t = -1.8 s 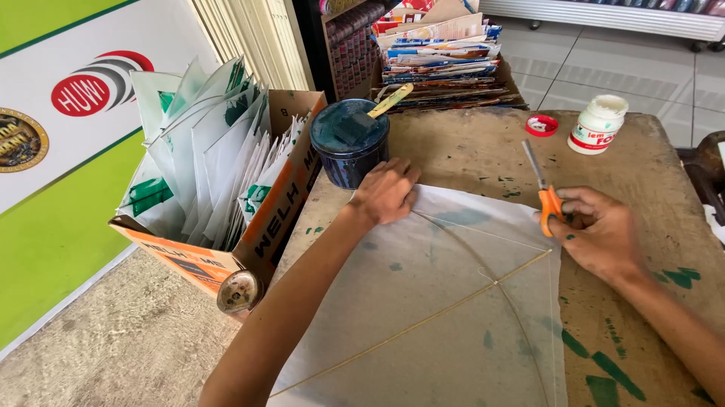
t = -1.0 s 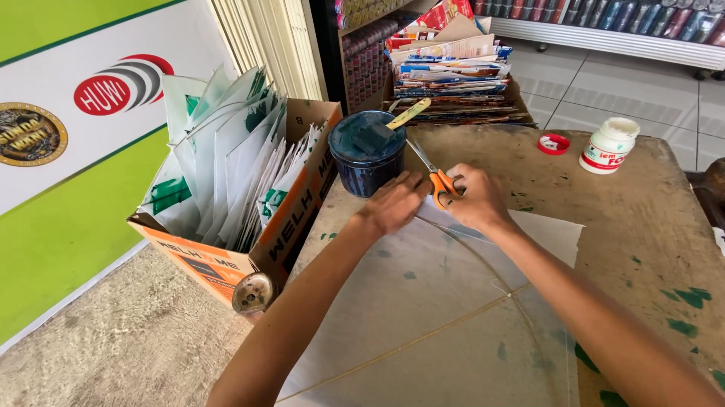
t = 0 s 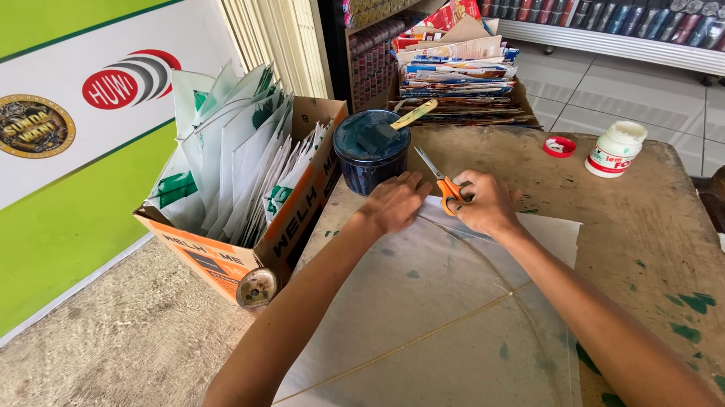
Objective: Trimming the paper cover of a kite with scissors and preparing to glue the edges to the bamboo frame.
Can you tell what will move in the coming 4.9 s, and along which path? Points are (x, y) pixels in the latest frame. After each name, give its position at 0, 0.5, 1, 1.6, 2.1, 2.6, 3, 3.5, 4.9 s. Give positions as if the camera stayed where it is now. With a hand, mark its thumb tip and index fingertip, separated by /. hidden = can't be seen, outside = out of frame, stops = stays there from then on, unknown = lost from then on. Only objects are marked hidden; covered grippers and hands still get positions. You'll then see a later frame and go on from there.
orange-handled scissors: (443, 182) (447, 183) (491, 201) (553, 230) (546, 234) (555, 225) (585, 239) (597, 269) (644, 271)
white paper kite with bamboo frame: (442, 317) (448, 323) (445, 327) (459, 329) (444, 320) (439, 320) (437, 319) (430, 318) (451, 317)
left hand: (415, 202)/(421, 198) (412, 205)/(413, 202) (405, 203)/(420, 197) (429, 193)/(446, 186) (438, 185)/(449, 174) (445, 199)/(457, 189) (466, 210)/(483, 200) (465, 202)/(484, 192) (565, 260)/(562, 259)
right hand: (447, 203)/(451, 183) (452, 205)/(454, 181) (499, 227)/(495, 198) (557, 256)/(554, 239) (545, 260)/(543, 248) (549, 251)/(553, 240) (577, 266)/(580, 251) (598, 307)/(598, 270) (627, 298)/(637, 304)

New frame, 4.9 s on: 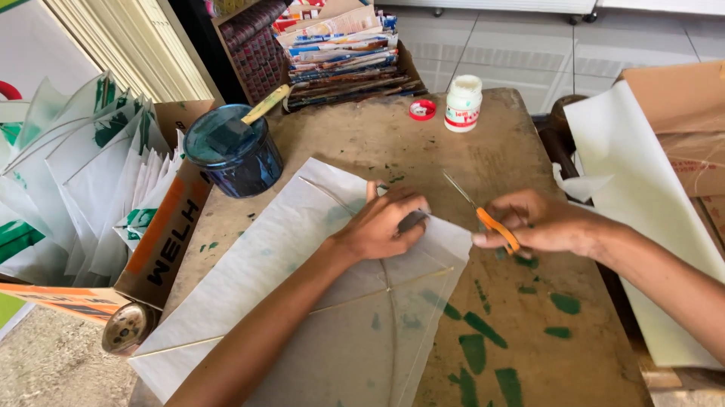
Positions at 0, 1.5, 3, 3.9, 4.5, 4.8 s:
orange-handled scissors: (484, 215) (525, 254) (505, 265) (493, 260) stops
white paper kite with bamboo frame: (326, 303) (335, 298) stops
left hand: (420, 221)/(418, 221) (451, 218)/(442, 217) (463, 220)/(463, 218) stops
right hand: (473, 243)/(485, 246) (528, 285)/(556, 278) (507, 292)/(519, 291) (498, 284)/(508, 286) stops

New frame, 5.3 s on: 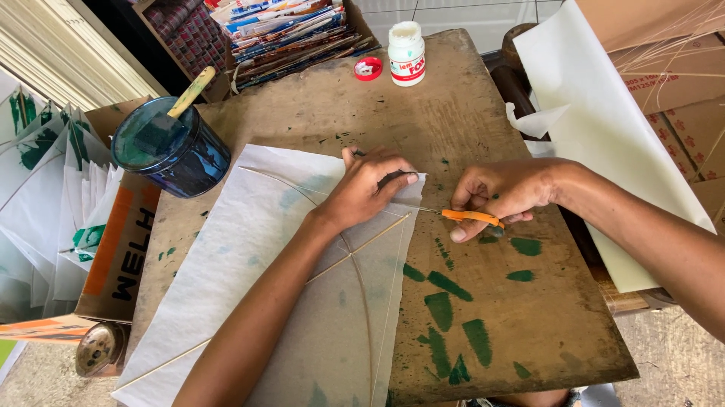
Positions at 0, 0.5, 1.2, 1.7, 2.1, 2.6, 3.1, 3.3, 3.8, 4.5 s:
orange-handled scissors: (450, 214) (450, 214) (450, 214) (447, 213) (446, 213) (442, 213) (437, 212) stops
right hand: (455, 241)/(469, 238) (455, 241)/(472, 236) (457, 243)/(476, 236) (453, 241)/(475, 235) (453, 244)/(479, 235) (447, 242)/(475, 233) (441, 241)/(469, 232) stops

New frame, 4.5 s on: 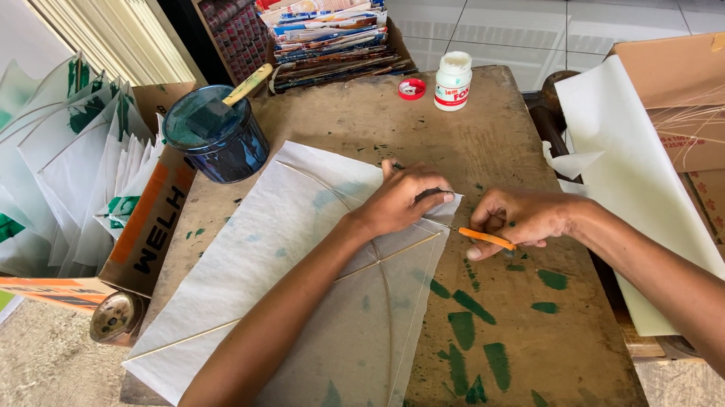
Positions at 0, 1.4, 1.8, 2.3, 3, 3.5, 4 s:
orange-handled scissors: (467, 232) (465, 233) (463, 231) (455, 226) (451, 224) stops
left hand: (449, 197)/(448, 195) (417, 182)/(415, 183) (416, 181)/(417, 181) (416, 183)/(414, 183) (415, 178)/(413, 180) stops
right hand: (468, 261)/(487, 256) (469, 261)/(461, 239) (467, 258)/(459, 231) (454, 251)/(476, 241) (452, 250)/(474, 234) (452, 253)/(479, 239) (443, 254)/(471, 238)

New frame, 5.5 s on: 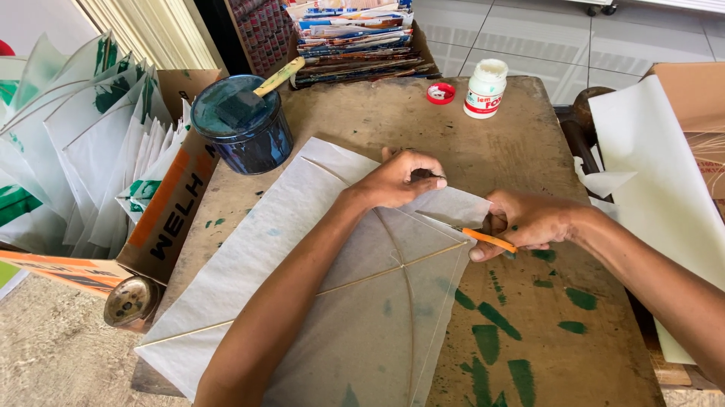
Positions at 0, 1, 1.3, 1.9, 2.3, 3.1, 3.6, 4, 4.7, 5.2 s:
orange-handled scissors: (468, 233) (458, 228) (457, 227) (453, 226) (452, 225) (444, 221) stops
left hand: (443, 182)/(442, 185) (444, 182)/(441, 189) (443, 183)/(441, 186) (443, 183)/(444, 184) (443, 182)/(442, 184) (443, 178)/(441, 184) (443, 182)/(442, 184) (442, 176)/(441, 181) (394, 166)/(397, 168) (396, 165)/(396, 171)
right hand: (463, 265)/(488, 249) (457, 258)/(476, 246) (456, 258)/(473, 246) (455, 256)/(456, 239) (449, 258)/(466, 245) (442, 248)/(467, 236) stops

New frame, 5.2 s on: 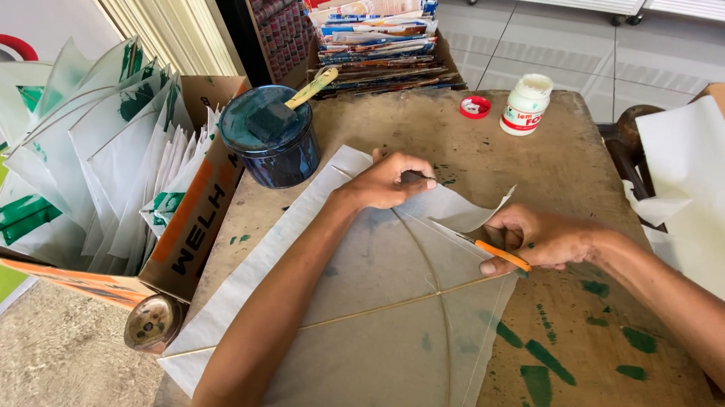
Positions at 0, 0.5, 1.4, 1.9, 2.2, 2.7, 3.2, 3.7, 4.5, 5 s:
orange-handled scissors: (481, 245) (468, 237) (463, 232) (462, 232) (463, 233) (456, 229) (453, 228) (450, 227) (443, 223) (440, 223)
right hand: (482, 275)/(508, 262) (465, 266)/(493, 253) (461, 259)/(489, 246) (462, 260)/(488, 246) (463, 261)/(489, 245) (455, 255)/(481, 243) (452, 254)/(478, 241) (449, 254)/(476, 240) (441, 250)/(467, 237) (436, 249)/(461, 237)

